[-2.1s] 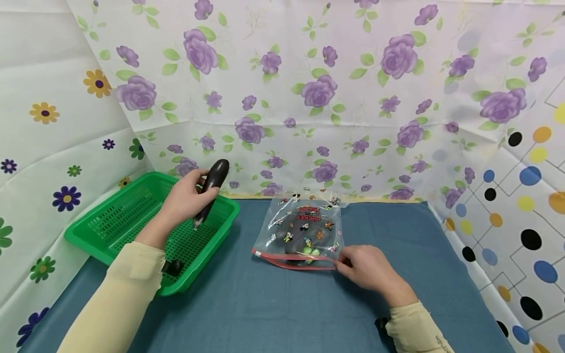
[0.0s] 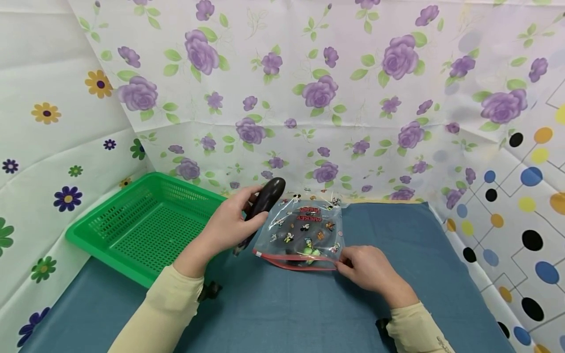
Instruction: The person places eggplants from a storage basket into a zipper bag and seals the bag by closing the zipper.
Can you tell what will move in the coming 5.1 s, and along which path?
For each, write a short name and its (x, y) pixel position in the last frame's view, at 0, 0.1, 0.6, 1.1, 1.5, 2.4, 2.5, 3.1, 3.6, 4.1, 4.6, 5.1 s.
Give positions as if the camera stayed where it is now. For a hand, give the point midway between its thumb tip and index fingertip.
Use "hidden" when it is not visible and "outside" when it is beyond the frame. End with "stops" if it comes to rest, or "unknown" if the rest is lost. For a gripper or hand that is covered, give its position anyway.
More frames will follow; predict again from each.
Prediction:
dark purple eggplant: (260, 209) (264, 212) (271, 222) (276, 231) (282, 236) (288, 249) (289, 251) (294, 260) (296, 266) (299, 269) (300, 267) (302, 266)
left hand: (264, 200) (266, 203) (275, 212) (280, 221) (284, 227) (292, 243) (293, 245) (298, 256) (300, 265) stops

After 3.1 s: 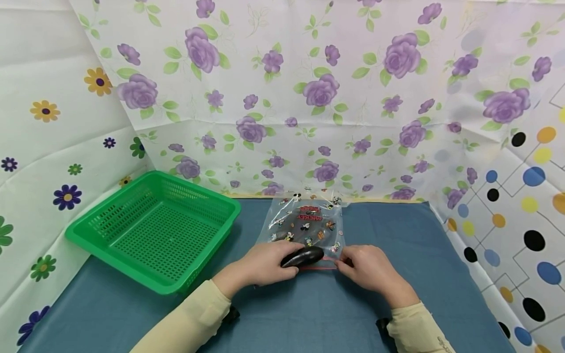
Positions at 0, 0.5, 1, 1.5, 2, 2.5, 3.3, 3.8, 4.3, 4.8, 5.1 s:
dark purple eggplant: (294, 260) (296, 266) (299, 268) (301, 267) (303, 265) (303, 267) (306, 266) (309, 263) (311, 263) (313, 261) (315, 260)
left hand: (298, 256) (300, 264) (303, 266) (301, 266) (303, 265) (299, 268) (300, 272) (300, 272) (295, 271) stops

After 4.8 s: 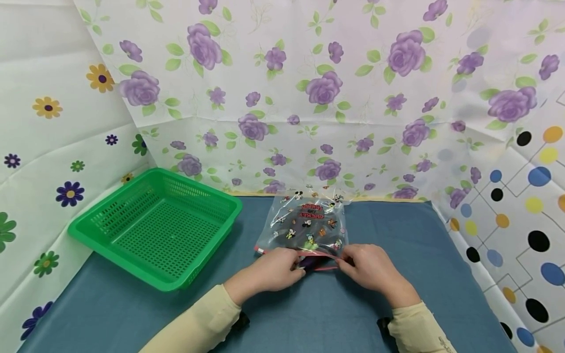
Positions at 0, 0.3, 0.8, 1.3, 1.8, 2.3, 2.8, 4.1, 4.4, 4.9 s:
dark purple eggplant: (314, 260) (316, 258) (320, 256) (322, 253) (324, 251) (326, 248) (327, 247) (328, 243) (328, 242) hidden
left hand: (297, 271) (296, 273) (294, 273) (301, 272) (301, 271) (301, 268) (304, 269) (304, 263) (305, 258) (312, 248)

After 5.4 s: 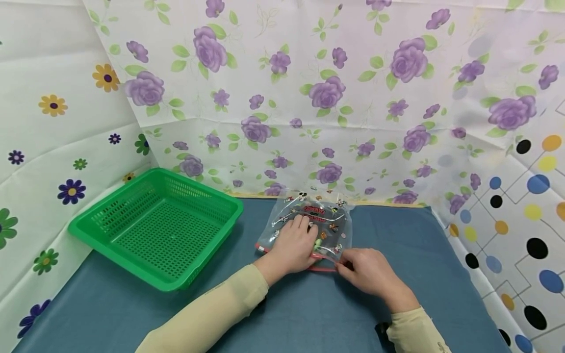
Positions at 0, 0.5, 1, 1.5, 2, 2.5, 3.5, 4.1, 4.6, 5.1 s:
left hand: (312, 242) (306, 241) (284, 238) (266, 240) (262, 246) (260, 253) (261, 259) stops
right hand: (334, 265) (336, 265) (338, 264) (341, 262) (343, 261) (344, 261) (305, 264) (282, 264) (276, 264) (269, 265)

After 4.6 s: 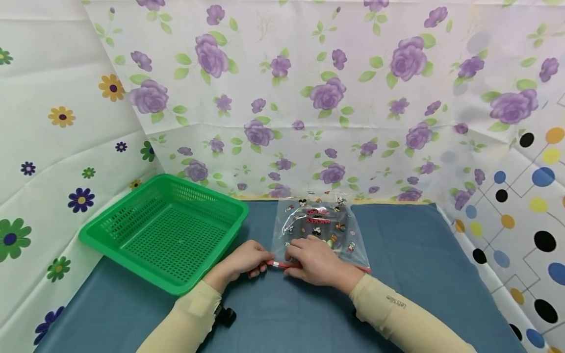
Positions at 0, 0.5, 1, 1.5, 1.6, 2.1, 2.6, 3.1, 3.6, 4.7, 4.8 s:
right hand: (283, 265) (276, 266) (274, 261) (275, 259) (275, 259) (278, 260) (283, 261) (289, 262) (294, 261) (310, 263) (310, 263)

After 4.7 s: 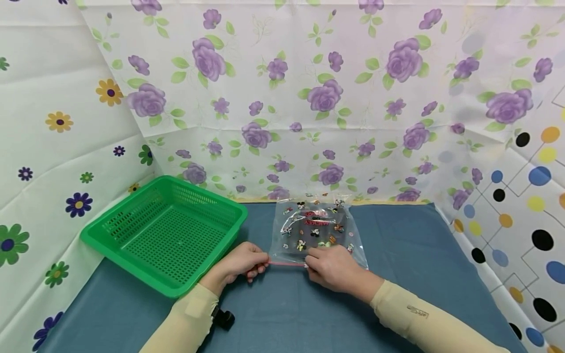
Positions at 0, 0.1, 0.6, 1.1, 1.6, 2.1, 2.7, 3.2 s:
right hand: (309, 265) (309, 265) (318, 266) (324, 267) (333, 268) (340, 269) (350, 268) (358, 268)

